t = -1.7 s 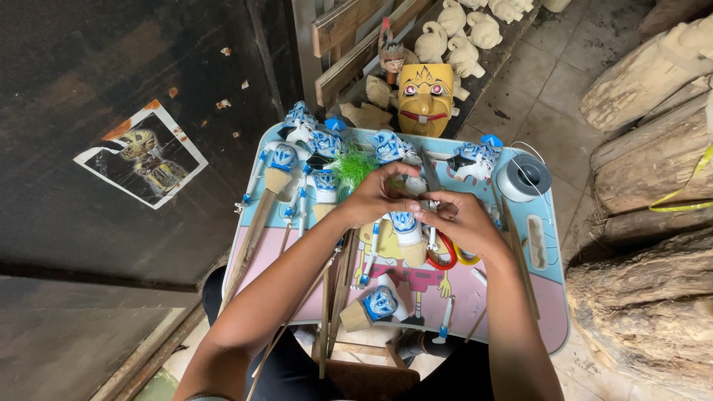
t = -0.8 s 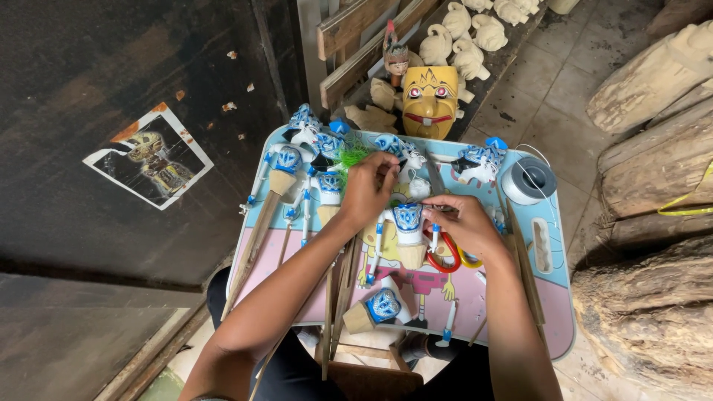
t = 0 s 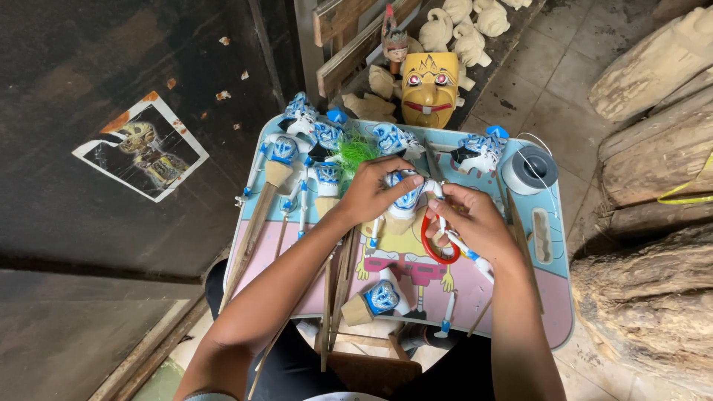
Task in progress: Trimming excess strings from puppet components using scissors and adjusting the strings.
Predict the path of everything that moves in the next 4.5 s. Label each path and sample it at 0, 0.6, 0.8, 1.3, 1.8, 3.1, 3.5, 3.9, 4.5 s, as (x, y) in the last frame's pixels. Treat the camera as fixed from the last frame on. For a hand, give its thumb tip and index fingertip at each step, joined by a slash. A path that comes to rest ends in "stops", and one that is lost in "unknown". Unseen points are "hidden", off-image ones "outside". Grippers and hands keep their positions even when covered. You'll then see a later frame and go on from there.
white puppet head with blue crown: (394, 140) (394, 140) (394, 140) (394, 140) (404, 132) (413, 139) (409, 135) (410, 138) (432, 150)
left hand: (422, 178)/(418, 178) (420, 189)/(410, 190) (421, 189)/(412, 188) (423, 210)/(417, 179) (427, 200)/(413, 187) (406, 164)/(408, 175) (403, 162)/(407, 178) (408, 165)/(405, 182) (421, 174)/(415, 187)
right hand: (429, 203)/(427, 198) (418, 215)/(432, 200) (430, 210)/(435, 193) (406, 137)/(418, 122) (401, 130)/(420, 128) (437, 139)/(433, 143) (425, 144)/(421, 142) (424, 142)/(419, 144) (453, 168)/(450, 169)

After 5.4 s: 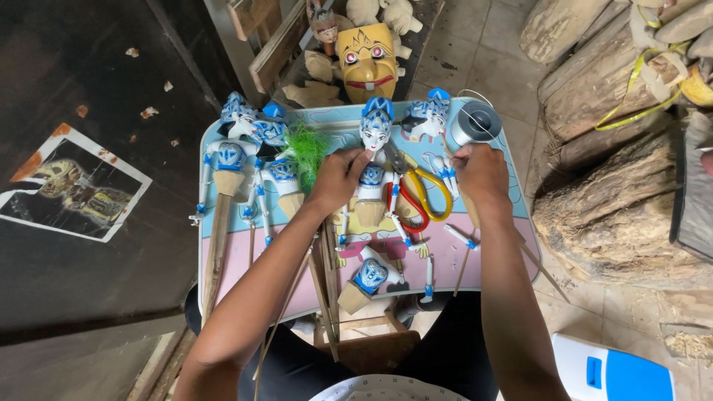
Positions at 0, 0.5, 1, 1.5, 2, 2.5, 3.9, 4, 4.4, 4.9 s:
blue and white puppet torso with jointed arms: (371, 187) (366, 188) (363, 190) (365, 192) (365, 192) (365, 192) (366, 189) (364, 183) (356, 174) (343, 162)
white puppet head with blue crown: (375, 125) (344, 116) (328, 119) (356, 129) (352, 143) (366, 132) (345, 142) stops
long tapered wooden rod: (519, 241) (469, 245) (399, 251) (401, 264) (410, 255) (408, 233) (419, 236) (418, 234) (398, 239) (412, 285)
left hand: (373, 150)/(374, 162) (361, 142)/(370, 149) (358, 142)/(367, 147) (362, 146)/(359, 147) (351, 139)/(356, 141) (360, 139)/(366, 148) (379, 185)/(352, 169) (378, 181)/(353, 164) (375, 166)/(350, 159) (353, 146)/(338, 153)
right hand: (456, 162)/(454, 157) (422, 137)/(422, 133) (372, 178)/(374, 171) (376, 192)/(380, 187) (394, 173)/(390, 170) (387, 142)/(397, 149) (386, 144)/(395, 141) (397, 144)/(394, 143) (381, 161)/(378, 142) (390, 212)/(380, 185)

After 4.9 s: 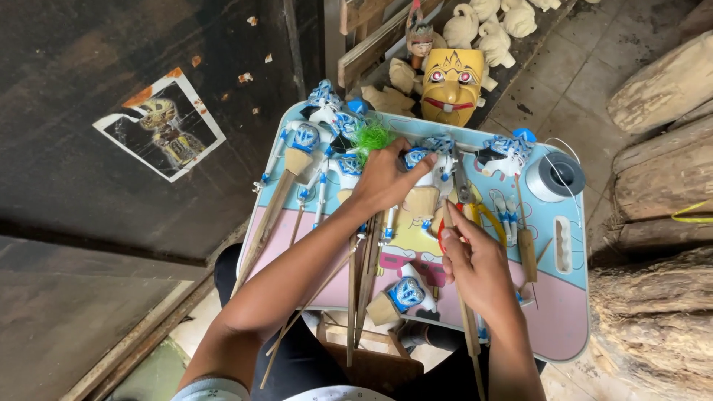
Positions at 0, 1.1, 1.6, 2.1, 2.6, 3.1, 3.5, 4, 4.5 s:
blue and white puppet torso with jointed arms: (420, 174) (430, 170) (436, 146) (430, 142) (420, 134) (405, 125) (404, 123) (414, 126) (415, 129)
long tapered wooden rod: (468, 317) (455, 302) (441, 262) (437, 253) (453, 268) (482, 260) (408, 195) (461, 155) (459, 195)
left hand: (436, 161)/(415, 163) (445, 170)/(415, 151) (443, 158)/(425, 141) (429, 157)/(413, 141) (423, 145)/(407, 131) (411, 137)/(395, 126) (414, 132)/(397, 120) (426, 137)/(407, 123) (416, 142)/(401, 130)
right hand: (452, 237)/(448, 207) (430, 212)/(432, 204) (437, 177)/(428, 183) (434, 205)/(425, 193) (443, 222)/(433, 216) (486, 218)/(464, 198) (473, 193)/(478, 179) (447, 210)/(446, 223) (458, 203)/(443, 231)

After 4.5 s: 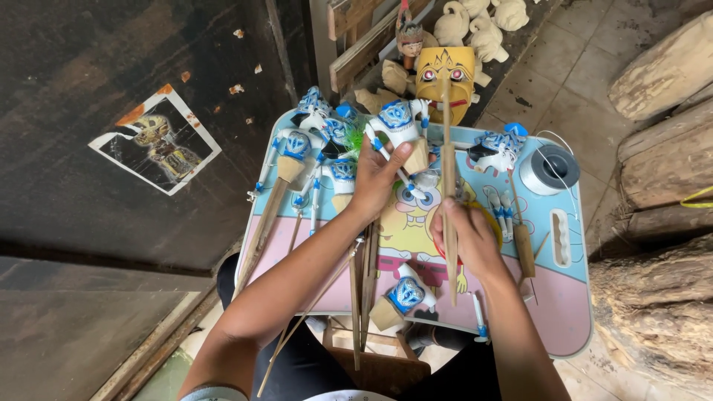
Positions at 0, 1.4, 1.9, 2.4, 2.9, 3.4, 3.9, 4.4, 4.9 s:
blue and white puppet torso with jointed arms: (403, 131) (418, 135) (406, 126) (423, 140) (422, 141) (439, 154) (442, 146) (433, 140) (431, 144)
long tapered wooden rod: (449, 195) (445, 235) (452, 278) (454, 272) (438, 238) (447, 245) (442, 243) (435, 233) (434, 236)
left hand: (404, 144)/(390, 132) (429, 146)/(412, 131) (413, 133)/(399, 130) (433, 153)/(413, 137) (423, 160)/(406, 143) (440, 174)/(422, 162) (445, 171)/(442, 166) (445, 177)/(440, 170) (442, 190)/(437, 173)
right hand: (448, 202)/(435, 231) (449, 214)/(448, 165) (446, 245)/(443, 203) (440, 226)/(447, 193) (434, 211)/(456, 168) (445, 180)/(433, 182) (443, 174)/(437, 182) (430, 195)/(426, 182) (436, 202)/(449, 169)

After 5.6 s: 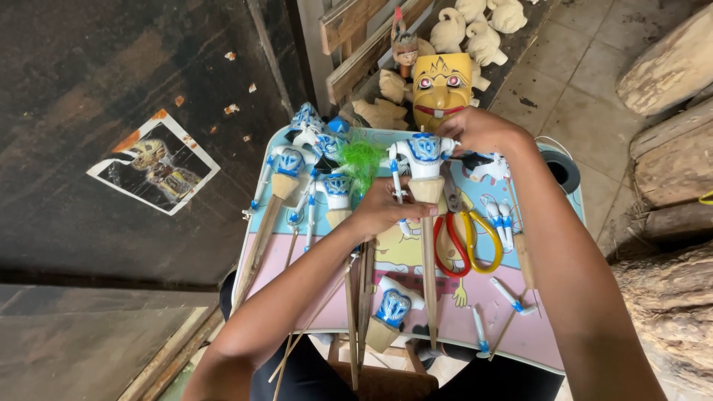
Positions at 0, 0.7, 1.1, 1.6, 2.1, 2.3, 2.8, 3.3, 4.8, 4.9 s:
white puppet head with blue crown: hidden hidden (439, 115) (450, 96) (457, 95) (456, 96) (447, 100) (442, 102) (417, 118) (416, 121)
long tapered wooden rod: (429, 256) (428, 258) (427, 265) (423, 264) (419, 264) (419, 264) (418, 263) (417, 262) (413, 269) (412, 273)
left hand: (435, 214)/(432, 189) (432, 217)/(433, 186) (433, 221)/(437, 193) (432, 220)/(439, 199) (432, 218)/(439, 200) (432, 221)/(440, 199) (432, 218)/(440, 200) (431, 213)/(442, 202) (424, 186)/(423, 175) (421, 176)/(418, 173)
right hand: (454, 150)/(433, 135) (452, 150)/(426, 133) (448, 110)/(446, 98) (466, 64)/(457, 79) (474, 57)/(457, 82) (470, 55)/(454, 83) (462, 58)/(442, 81) (459, 59)/(433, 74) (413, 109)/(414, 86) (412, 111)/(414, 88)

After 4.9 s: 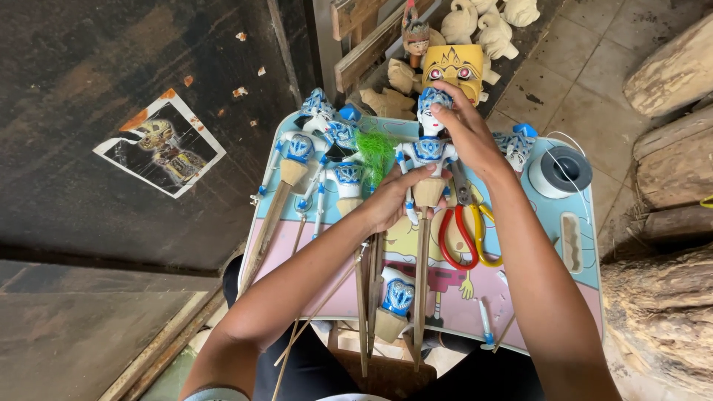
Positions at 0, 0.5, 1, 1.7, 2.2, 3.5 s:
blue and white puppet torso with jointed arms: (428, 164) (432, 172) (433, 175) (427, 184) (427, 192) (427, 193)
white puppet head with blue crown: (433, 111) (436, 118) (438, 122) (431, 130) (430, 138) (430, 138)
long tapered wooden rod: (422, 265) (422, 274) (424, 275) (424, 287) (423, 294) (422, 293)
left hand: (436, 167)/(431, 165) (440, 182)/(431, 173) (398, 143)/(450, 181) (416, 143)/(414, 137) (425, 151)/(425, 146) (430, 159)/(423, 148)
right hand: (431, 100)/(432, 77) (437, 105)/(435, 84) (440, 106)/(436, 89) (431, 118)/(429, 100) (431, 133)/(428, 112) (435, 129)/(436, 109)

